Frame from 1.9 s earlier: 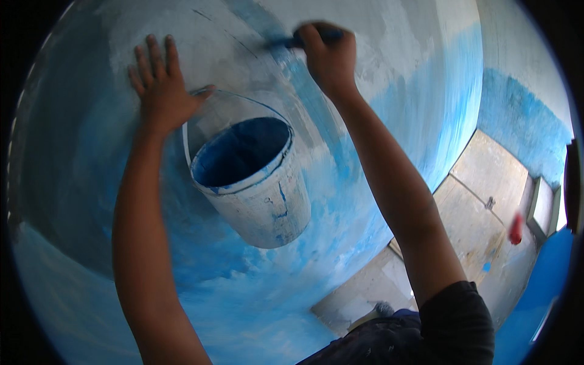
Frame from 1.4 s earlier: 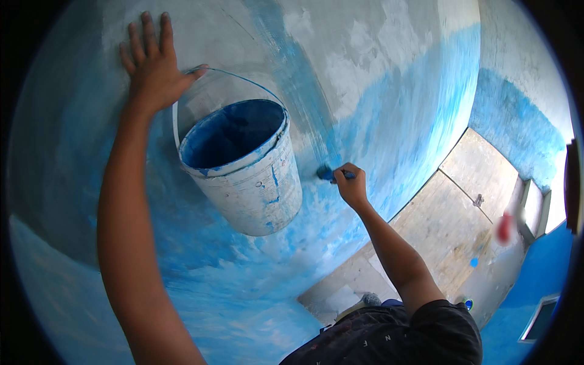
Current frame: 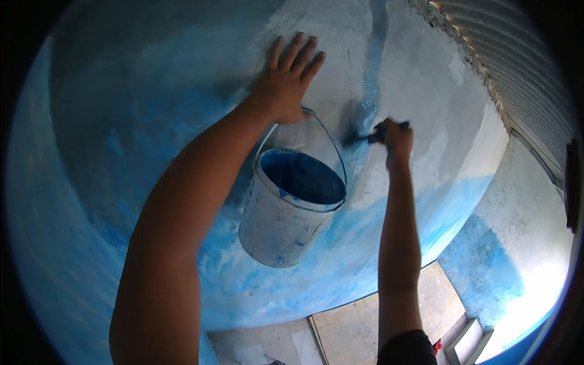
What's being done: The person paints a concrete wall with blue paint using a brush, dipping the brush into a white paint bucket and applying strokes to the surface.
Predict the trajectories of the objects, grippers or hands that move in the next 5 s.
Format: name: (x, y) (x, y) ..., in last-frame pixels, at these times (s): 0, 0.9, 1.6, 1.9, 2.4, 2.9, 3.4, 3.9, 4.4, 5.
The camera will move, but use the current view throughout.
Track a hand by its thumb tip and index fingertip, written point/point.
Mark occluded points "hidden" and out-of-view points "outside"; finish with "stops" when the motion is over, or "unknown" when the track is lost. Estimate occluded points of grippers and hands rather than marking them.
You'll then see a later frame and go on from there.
blue paintbrush: (374, 136) outside outside (392, 8) (409, 9) (387, 37) outside outside outside outside
right hand: (385, 122)/(378, 128) outside outside outside/(390, 2) (413, 6)/(407, 4) (384, 29)/(382, 35) outside outside outside outside

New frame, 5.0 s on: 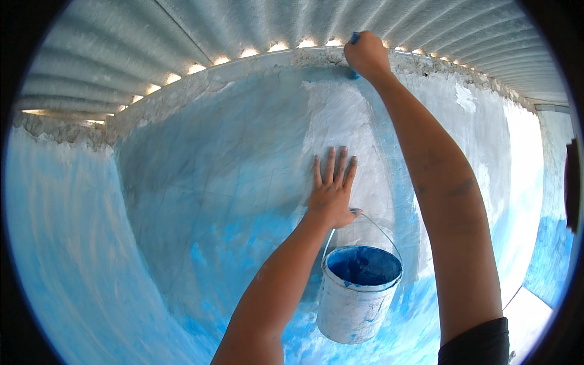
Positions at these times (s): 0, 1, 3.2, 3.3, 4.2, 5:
white paint bucket: hidden (355, 293) (355, 294) (357, 294) (362, 298) outside
blue paintbrush: (354, 53) (316, 105) (326, 97) (341, 92) (465, 313) outside
right hand: (347, 47)/(349, 48) (313, 113)/(311, 112) (325, 91)/(327, 89) (341, 86)/(342, 84) (467, 314)/(465, 307) outside

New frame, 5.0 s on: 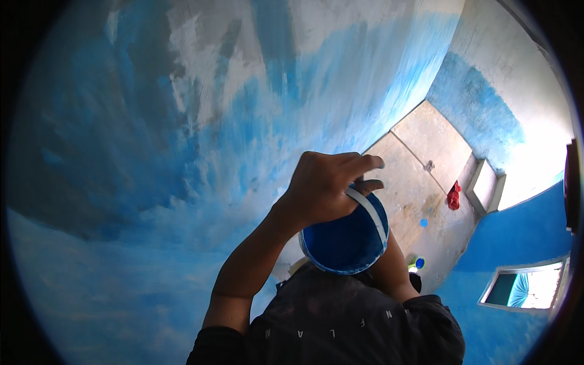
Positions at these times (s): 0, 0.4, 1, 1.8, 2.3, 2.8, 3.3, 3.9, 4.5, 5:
white paint bucket: (345, 233) (332, 232) (345, 226) (350, 232) (352, 228) (351, 219) (349, 214) (320, 214) (221, 104) (221, 83)
blue paintbrush: (357, 160) (345, 188) (366, 187) (355, 226) (358, 212) (362, 205) (368, 188) (362, 163) outside hidden
left hand: (374, 186)/(377, 166) (325, 205)/(322, 196) (315, 233)/(308, 215) (326, 239)/(326, 218) (328, 234)/(331, 214) (325, 225)/(330, 204) (329, 212)/(326, 202) (322, 167)/(306, 168) (179, 2)/outside outside
right hand: (337, 178)/(331, 170) (335, 201)/(328, 191) (359, 189)/(352, 184) (354, 231)/(348, 222) (360, 217)/(356, 207) (369, 211)/(364, 199) (377, 193)/(375, 188) (366, 154)/(359, 154) outside unknown

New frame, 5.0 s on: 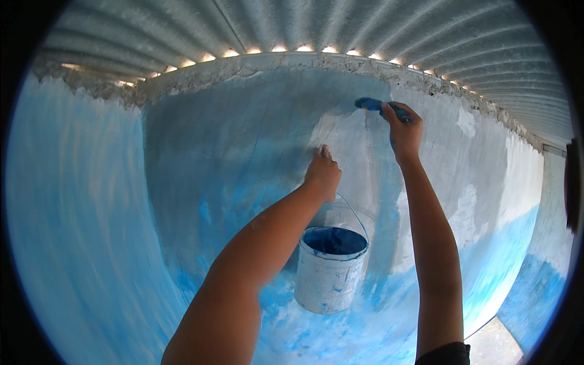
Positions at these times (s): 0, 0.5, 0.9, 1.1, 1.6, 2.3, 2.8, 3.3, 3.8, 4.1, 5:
white paint bucket: (330, 269) (325, 270) (324, 270) (325, 270) (327, 271) (329, 270) (325, 271) (327, 271) (314, 292) (293, 322) (296, 360)
blue paintbrush: (381, 108) (379, 113) (377, 109) (374, 130) (364, 119) (375, 139) (379, 159) (380, 219) (389, 203) (376, 212) (378, 299)
left hand: (324, 186)/(325, 166) (322, 193)/(324, 163) (325, 195)/(328, 158) (325, 194)/(328, 158) (327, 196)/(328, 158) (328, 192)/(329, 167) (327, 197)/(321, 176) (329, 194)/(330, 157) (321, 229)/(320, 206) (297, 263)/(300, 236) (295, 327)/(288, 307)
right hand: (384, 105)/(386, 106) (380, 103)/(381, 106) (379, 109)/(381, 112) (375, 121)/(380, 122) (364, 118)/(366, 117) (378, 141)/(380, 137) (383, 147)/(384, 150) (383, 221)/(385, 222) (394, 196)/(394, 197) (380, 222)/(381, 217) (382, 303)/(381, 300)

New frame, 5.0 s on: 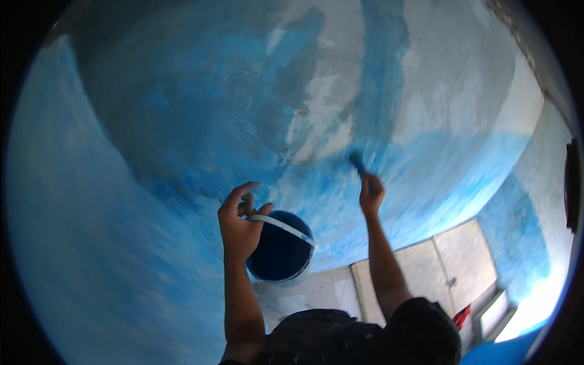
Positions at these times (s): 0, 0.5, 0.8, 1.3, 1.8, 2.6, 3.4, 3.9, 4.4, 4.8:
white paint bucket: (278, 248) (289, 253) (285, 258) (284, 262) (286, 261) (286, 258) (297, 260) (306, 278) (307, 282) (310, 284)
blue paintbrush: (362, 171) (384, 114) (354, 176) (388, 152) (383, 171) (352, 239) (331, 253) (343, 271) (364, 274) (346, 290)
left hand: (272, 207)/(260, 185) (284, 215)/(274, 194) (282, 225)/(276, 206) (274, 227)/(269, 213) (276, 231)/(274, 218) (283, 235)/(283, 223) (302, 246)/(310, 234) (307, 253)/(313, 252) (320, 256)/(320, 261) (323, 255)/(322, 262)
right hand: (366, 176)/(365, 172) (387, 126)/(383, 121) (355, 181)/(352, 175) (393, 162)/(390, 158) (392, 174)/(388, 170) (361, 238)/(357, 236) (323, 256)/(326, 251) (336, 278)/(337, 269) (362, 273)/(363, 276) (346, 295)/(345, 290)

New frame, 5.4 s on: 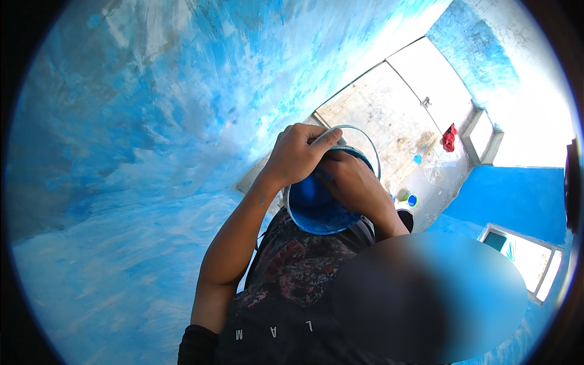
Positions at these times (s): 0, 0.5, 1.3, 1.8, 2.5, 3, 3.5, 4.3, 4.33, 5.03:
white paint bucket: (327, 190) (327, 185) (316, 183) (320, 184) (323, 186) (319, 176) (315, 175) (316, 170) (316, 170) (322, 170)
blue paintbrush: (319, 178) (318, 176) (300, 165) (308, 171) (314, 177) (306, 178) (303, 167) (307, 174) (307, 177) (318, 160)
left hand: (337, 133)/(331, 143) (318, 130)/(327, 140) (277, 146)/(294, 149) (284, 141)/(300, 143) (293, 137)/(308, 144) (313, 144)/(315, 137) (303, 149)/(312, 137) (299, 146)/(310, 132) (299, 147)/(310, 132) (305, 148)/(317, 131)
right hand: (328, 178)/(319, 166) (334, 175)/(326, 168) (316, 173)/(301, 153) (316, 183)/(306, 178) (328, 185)/(326, 184) (317, 184)/(313, 185) (318, 168)/(317, 170) (317, 180)/(317, 182) (319, 181)/(320, 184) (329, 164)/(330, 168)

